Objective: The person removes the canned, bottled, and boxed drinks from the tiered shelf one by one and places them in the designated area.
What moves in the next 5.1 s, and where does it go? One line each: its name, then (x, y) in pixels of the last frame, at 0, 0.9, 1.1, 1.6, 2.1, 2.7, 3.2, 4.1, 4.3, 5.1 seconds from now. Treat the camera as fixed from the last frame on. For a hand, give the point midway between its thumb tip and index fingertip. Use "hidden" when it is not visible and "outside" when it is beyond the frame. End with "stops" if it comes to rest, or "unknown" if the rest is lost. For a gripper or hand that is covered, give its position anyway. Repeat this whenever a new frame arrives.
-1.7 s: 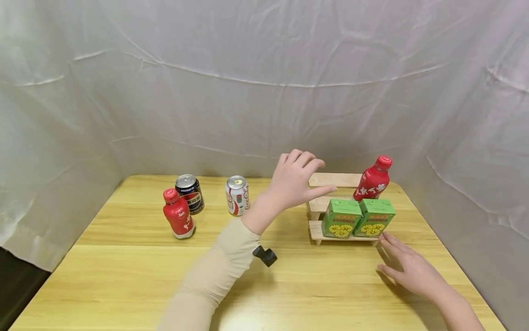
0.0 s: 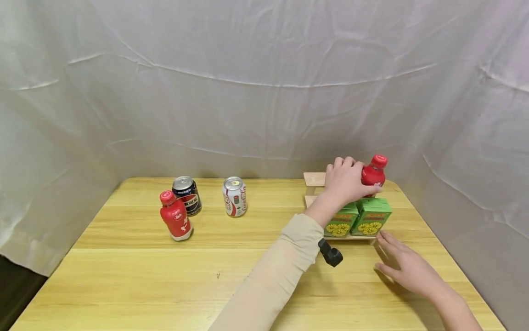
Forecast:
red drink bottle: (371, 177) (368, 176) (365, 173) (349, 162) (329, 162) (293, 183) (264, 200) (238, 215) stops
left hand: (373, 179) (371, 177) (368, 173) (354, 160) (334, 162) (298, 179) (268, 198) (242, 212) stops

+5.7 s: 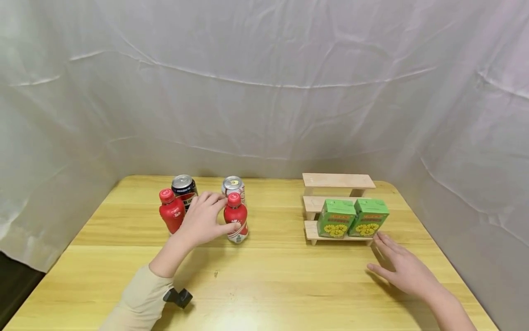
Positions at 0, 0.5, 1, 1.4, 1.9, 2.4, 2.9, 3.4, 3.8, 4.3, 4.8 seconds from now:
left hand: (236, 213) (235, 206) (242, 205) (264, 206) (295, 211) (319, 210) (328, 208) (333, 215) (333, 219) (338, 217) (332, 220)

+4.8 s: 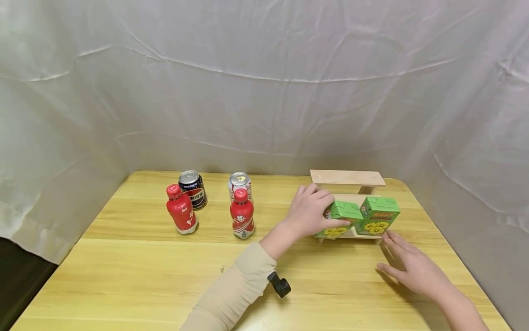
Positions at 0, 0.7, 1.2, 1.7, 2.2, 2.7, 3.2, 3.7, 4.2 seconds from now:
green drink carton: (340, 220) (328, 226) (303, 231) (279, 243) (245, 236) (218, 234) (192, 235) (182, 238) (181, 240)
left hand: (340, 218) (326, 225) (302, 231) (276, 244) (243, 238) (217, 230) (194, 230) (184, 232) (182, 235)

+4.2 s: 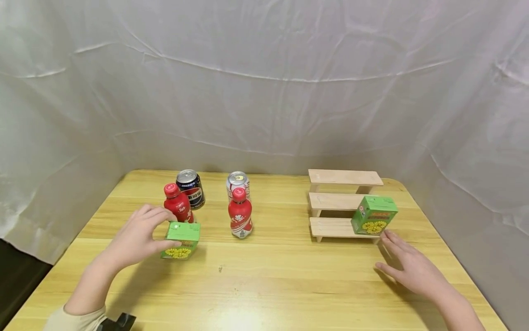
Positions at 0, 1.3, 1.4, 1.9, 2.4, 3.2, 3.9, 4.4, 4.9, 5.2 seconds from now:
green drink carton: (179, 240) (170, 240) stops
left hand: (180, 235) (160, 230) (160, 230) (162, 229) (181, 227) (246, 236) (291, 240) (319, 232) (347, 216) (358, 211)

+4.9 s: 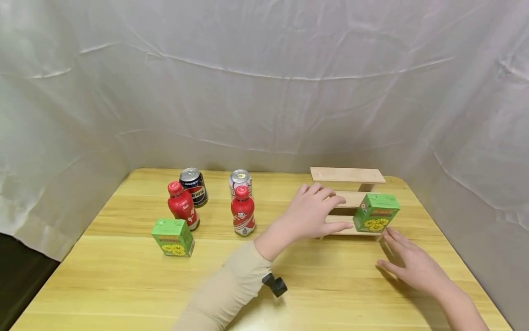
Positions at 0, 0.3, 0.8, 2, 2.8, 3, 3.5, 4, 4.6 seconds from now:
green drink carton: (377, 212) (377, 212) (377, 212) (377, 213) (367, 208) (364, 206) (350, 208) (328, 215) (294, 226)
left hand: (349, 214) (360, 209) (371, 204) (380, 204) (369, 201) (366, 199) (352, 202) (331, 210) (294, 221)

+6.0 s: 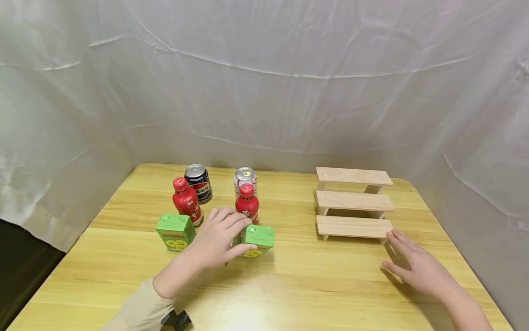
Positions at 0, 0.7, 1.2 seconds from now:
green drink carton: (255, 241) (245, 240) (241, 241)
left hand: (256, 235) (241, 231) (238, 231)

